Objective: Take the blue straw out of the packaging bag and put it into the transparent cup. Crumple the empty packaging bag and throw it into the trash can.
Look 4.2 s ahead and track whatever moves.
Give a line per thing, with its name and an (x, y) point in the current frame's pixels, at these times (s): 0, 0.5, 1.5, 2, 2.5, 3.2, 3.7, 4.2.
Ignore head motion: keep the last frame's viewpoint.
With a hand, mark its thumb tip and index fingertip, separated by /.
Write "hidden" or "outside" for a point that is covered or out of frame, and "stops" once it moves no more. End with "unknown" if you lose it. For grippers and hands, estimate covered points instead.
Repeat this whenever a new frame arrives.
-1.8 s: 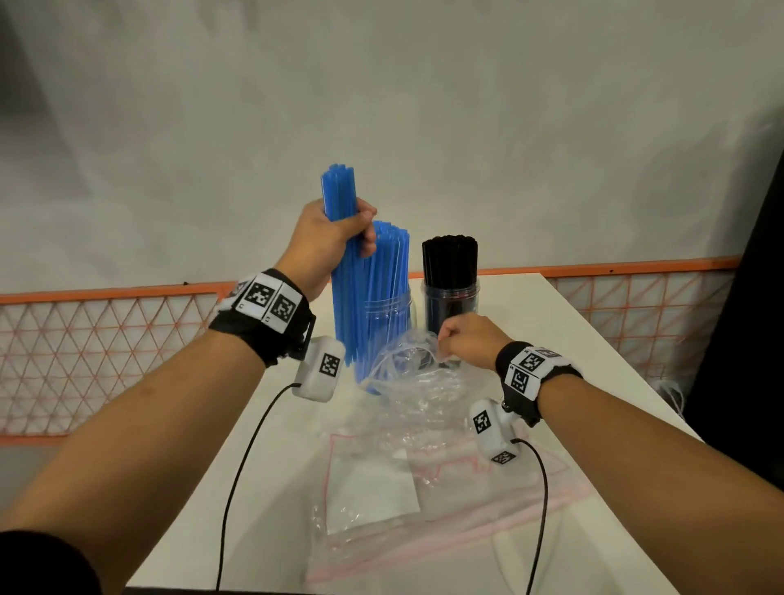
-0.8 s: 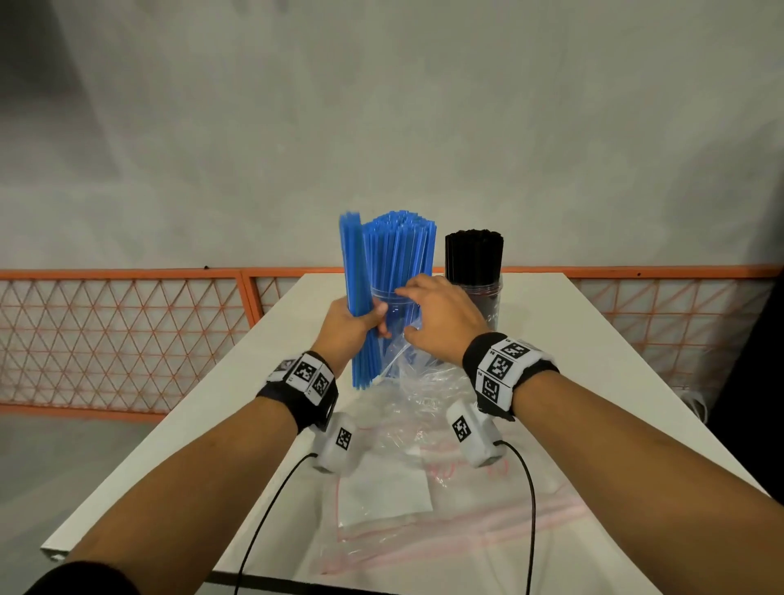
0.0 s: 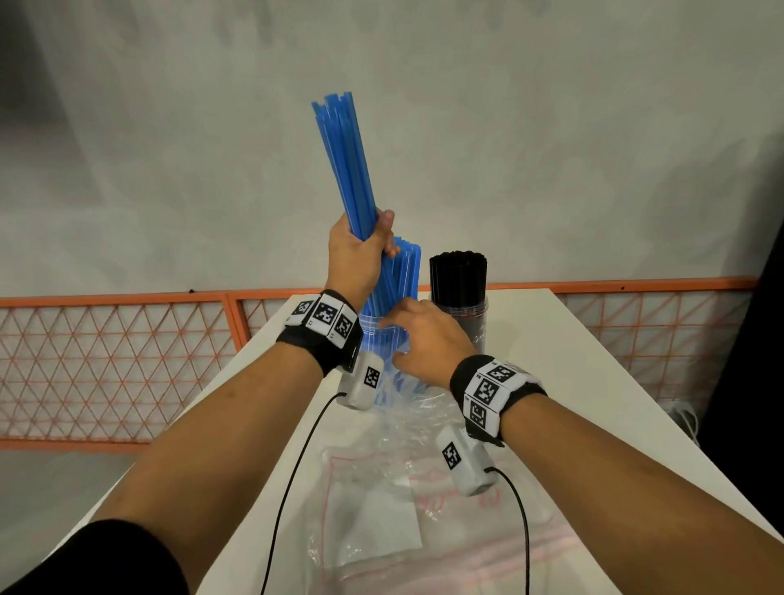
bundle of blue straws: (361, 209) (373, 221) (391, 261) (389, 291) (382, 309) hidden hidden hidden
clear plastic packaging bag: (416, 491) (416, 491) (416, 491) (416, 491) (416, 491) (416, 491) (414, 500) (433, 467)
left hand: (387, 212)/(383, 222) (394, 220)/(394, 235) (416, 240)/(397, 227) (415, 237)/(399, 226) (408, 241)/(416, 231) (417, 245)/(419, 241) (424, 244)/(417, 230) (467, 347)/(466, 340)
right hand: (395, 354)/(381, 322) (387, 344)/(376, 314) (389, 344)/(368, 308) (389, 345)/(370, 308) (390, 345)/(372, 308) (389, 347)/(373, 311) (463, 542)/(413, 434) (463, 426)/(464, 430)

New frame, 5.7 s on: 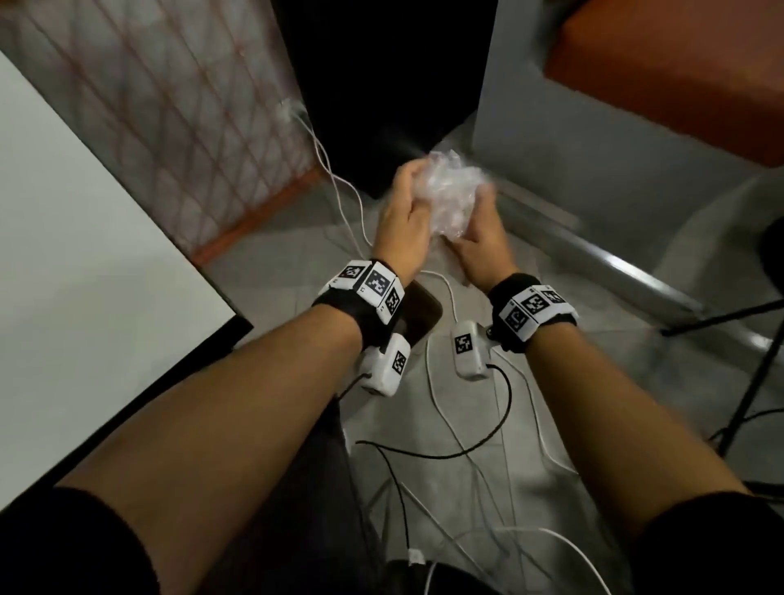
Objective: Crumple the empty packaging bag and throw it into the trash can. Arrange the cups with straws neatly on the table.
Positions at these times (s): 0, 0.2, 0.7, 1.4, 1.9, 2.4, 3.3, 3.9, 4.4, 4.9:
clear plastic packaging bag: (450, 194) (404, 240) (389, 306) (362, 351) (291, 472) hidden hidden hidden hidden hidden
left hand: (423, 206)/(427, 173) (382, 248)/(378, 238) (384, 324)/(382, 321) (418, 274)/(416, 265) (45, 68)/outside unknown
right hand: (436, 231)/(457, 183) (402, 264)/(416, 229) (389, 316)/(398, 282) (416, 294)/(404, 276) (159, 218)/(121, 156) outside outside outside outside outside

